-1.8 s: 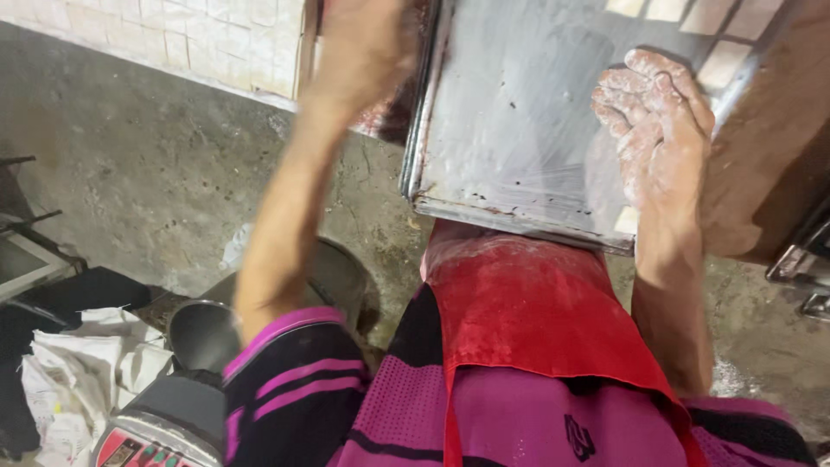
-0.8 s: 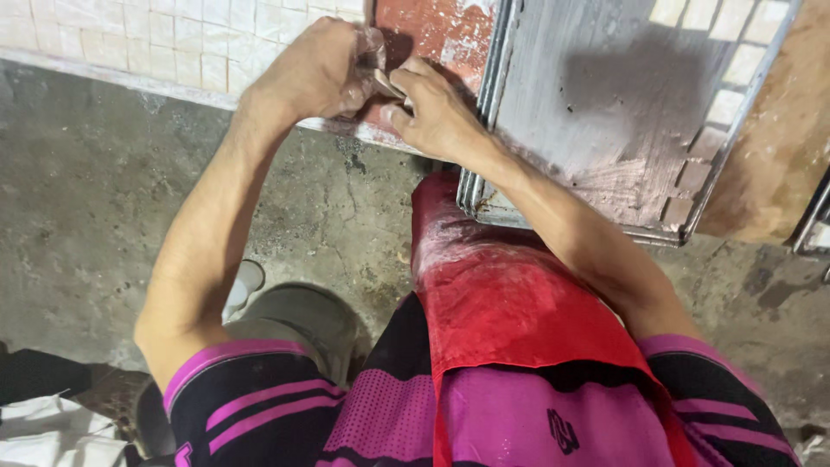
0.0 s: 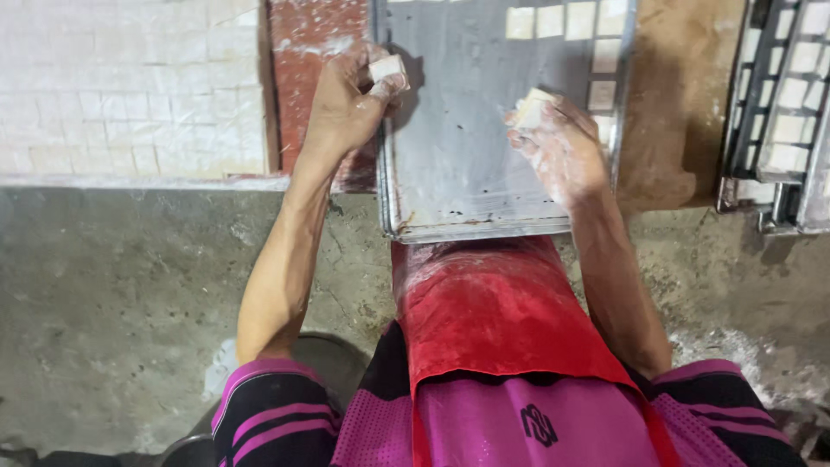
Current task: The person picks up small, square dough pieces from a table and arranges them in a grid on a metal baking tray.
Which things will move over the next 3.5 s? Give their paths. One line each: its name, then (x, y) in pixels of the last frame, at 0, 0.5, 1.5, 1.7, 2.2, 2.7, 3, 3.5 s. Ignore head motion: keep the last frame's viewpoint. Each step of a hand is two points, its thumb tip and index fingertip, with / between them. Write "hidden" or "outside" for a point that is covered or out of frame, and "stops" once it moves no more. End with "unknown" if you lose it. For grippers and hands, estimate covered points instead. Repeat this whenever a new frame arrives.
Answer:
square dough piece: (386, 70) (487, 6) stops
square dough piece: hidden hidden (422, 16) (450, 7) stops
square dough piece: (532, 112) (623, 98) (550, 76) (517, 72) (436, 29) (498, 34) (536, 37) (562, 46)
left hand: (399, 80)/(399, 67) (462, 10)/(464, 6) (411, 8)/(409, 1) (508, 60)/(468, 22) (433, 36)/(437, 36) (417, 9)/(412, 0) (519, 29)/(520, 26) (541, 44)/(542, 21)
right hand: (548, 108)/(534, 99) (639, 101)/(626, 92) (585, 68)/(548, 62) (564, 67)/(530, 71) (533, 79)/(503, 69) (578, 84)/(551, 76) (655, 67)/(627, 58) (685, 62)/(667, 50)

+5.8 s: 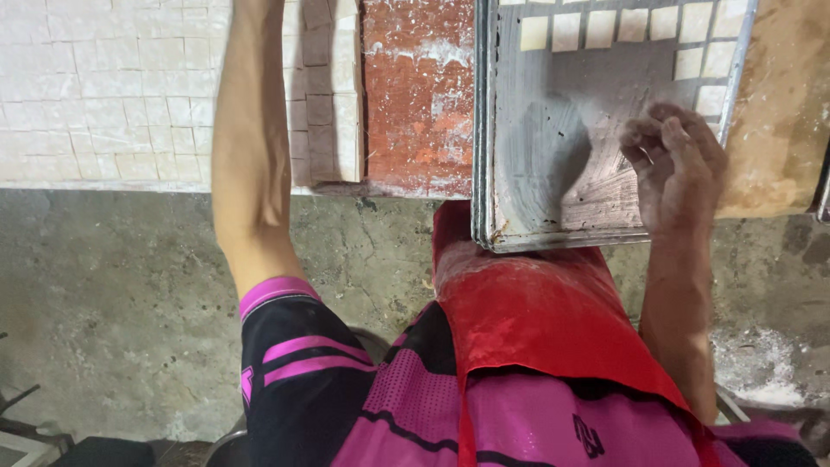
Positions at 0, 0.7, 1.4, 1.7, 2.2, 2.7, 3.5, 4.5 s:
square dough piece: hidden (639, 37) (678, 49) (671, 49) (680, 49) stops
square dough piece: hidden hidden hidden hidden (582, 72) (597, 69) (622, 64) (622, 64)
square dough piece: hidden hidden (742, 75) (740, 75) (714, 74) (658, 80) hidden (592, 67)
square dough piece: hidden hidden hidden hidden hidden hidden (695, 76) (709, 91)
left hand: (414, 18)/outside (616, 72)/(598, 40) (629, 63)/(628, 50) (608, 65)/(614, 50) (589, 66)/(593, 42) (684, 67)/(677, 37) (620, 61)/(604, 54) (531, 22)/outside
right hand: (670, 121)/(659, 108) (651, 58)/(617, 45) (791, 60)/(770, 44) (796, 59)/(776, 45) (777, 53)/(739, 44) (716, 59)/(681, 51) (770, 41)/(706, 41) (740, 73)/(724, 59)

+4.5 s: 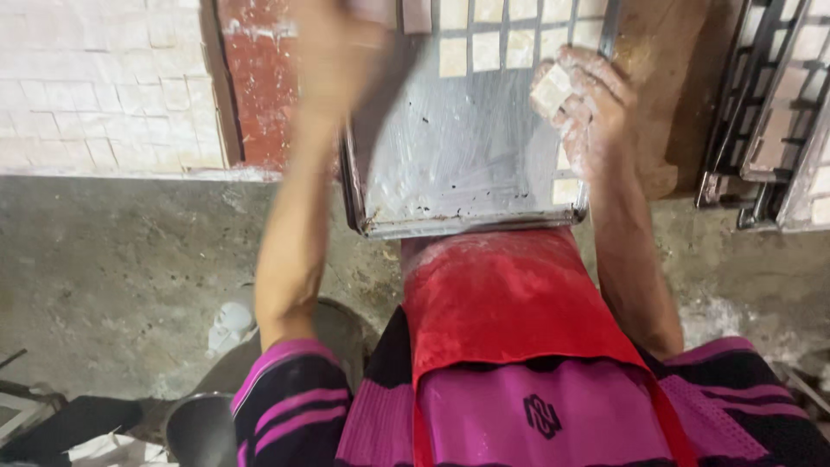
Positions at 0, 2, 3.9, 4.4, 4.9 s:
square dough piece: (551, 90) (521, 80) (320, 66) stops
left hand: (356, 14)/outside outside unknown
right hand: (577, 70)/(566, 51) (600, 48)/(548, 37) (412, 121)/(393, 111) (151, 114)/(126, 49) (166, 129)/(152, 75)

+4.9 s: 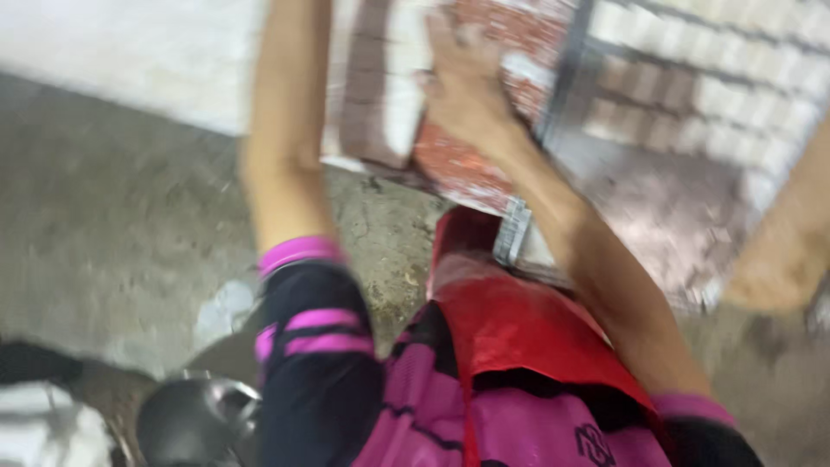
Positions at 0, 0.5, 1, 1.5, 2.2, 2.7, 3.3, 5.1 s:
square dough piece: hidden hidden (599, 82) (688, 102) (721, 96) (713, 90) stops
square dough piece: hidden hidden hidden hidden hidden (649, 84) (741, 139) (741, 139)
square dough piece: hidden hidden hidden outside outside outside outside (786, 98)
left hand: (558, 56)/(575, 13) (545, 90)/(559, 32) (618, 103)/(608, 75) (709, 109)/(710, 90) (728, 95)/(734, 76) (686, 83)/(690, 68) (640, 68)/(646, 65) (773, 103)/(783, 67)
right hand: (420, 82)/(433, 28) (555, 52)/(499, 52) (669, 64)/(598, 61) outside/(826, 121) outside outside outside outside/(769, 73)

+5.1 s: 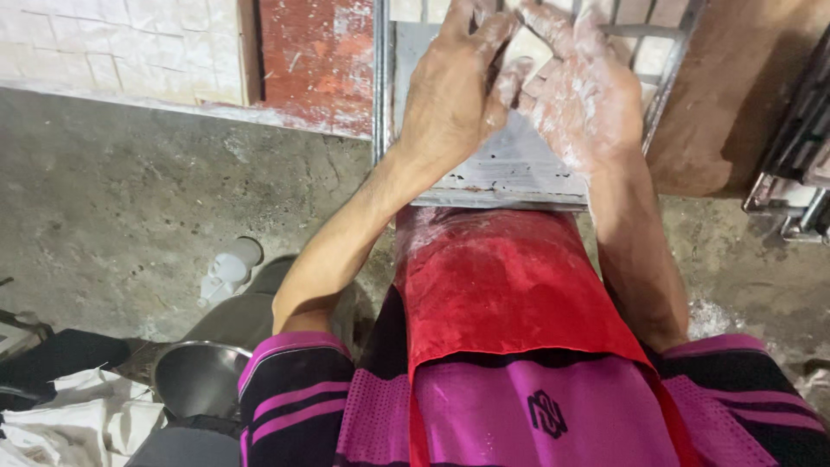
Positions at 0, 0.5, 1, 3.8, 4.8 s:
square dough piece: (525, 54) (535, 76) (565, 88) (403, 18) (403, 18)
right hand: (599, 31)/(527, 17) (571, 57)/(525, 39) (618, 58)/(554, 44) (250, 101)/(244, 54) (504, 109)/(474, 101)

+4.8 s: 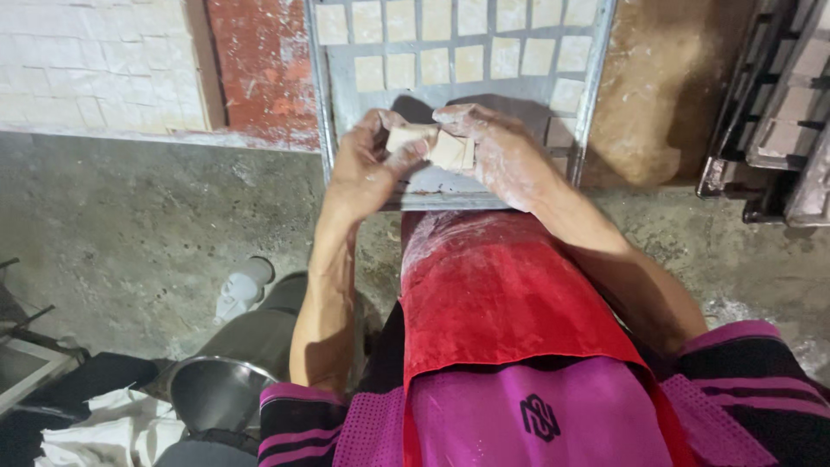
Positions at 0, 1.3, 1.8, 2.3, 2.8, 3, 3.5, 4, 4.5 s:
square dough piece: (410, 140) (498, 102) (507, 92) (507, 92) (507, 92) (507, 92) (507, 92) (507, 92) hidden
square dough piece: (453, 152) (615, 89) (608, 82) (600, 78) (587, 82) (584, 83) (585, 90) (579, 86) (549, 110)
left hand: (427, 145)/(414, 130) (471, 107)/(469, 95) (465, 137)/(461, 126) (440, 62)/(432, 59) (433, 89)/(442, 75) (440, 85)/(450, 67) (454, 81)/(457, 63) (442, 108)/(441, 84) (539, 92)/(542, 71)
right hand: (465, 118)/(439, 112) (650, 65)/(624, 51) (641, 55)/(618, 38) (630, 54)/(608, 39) (615, 57)/(592, 45) (615, 57)/(589, 44) (617, 64)/(590, 51) (609, 59)/(585, 45) (589, 64)/(541, 48)

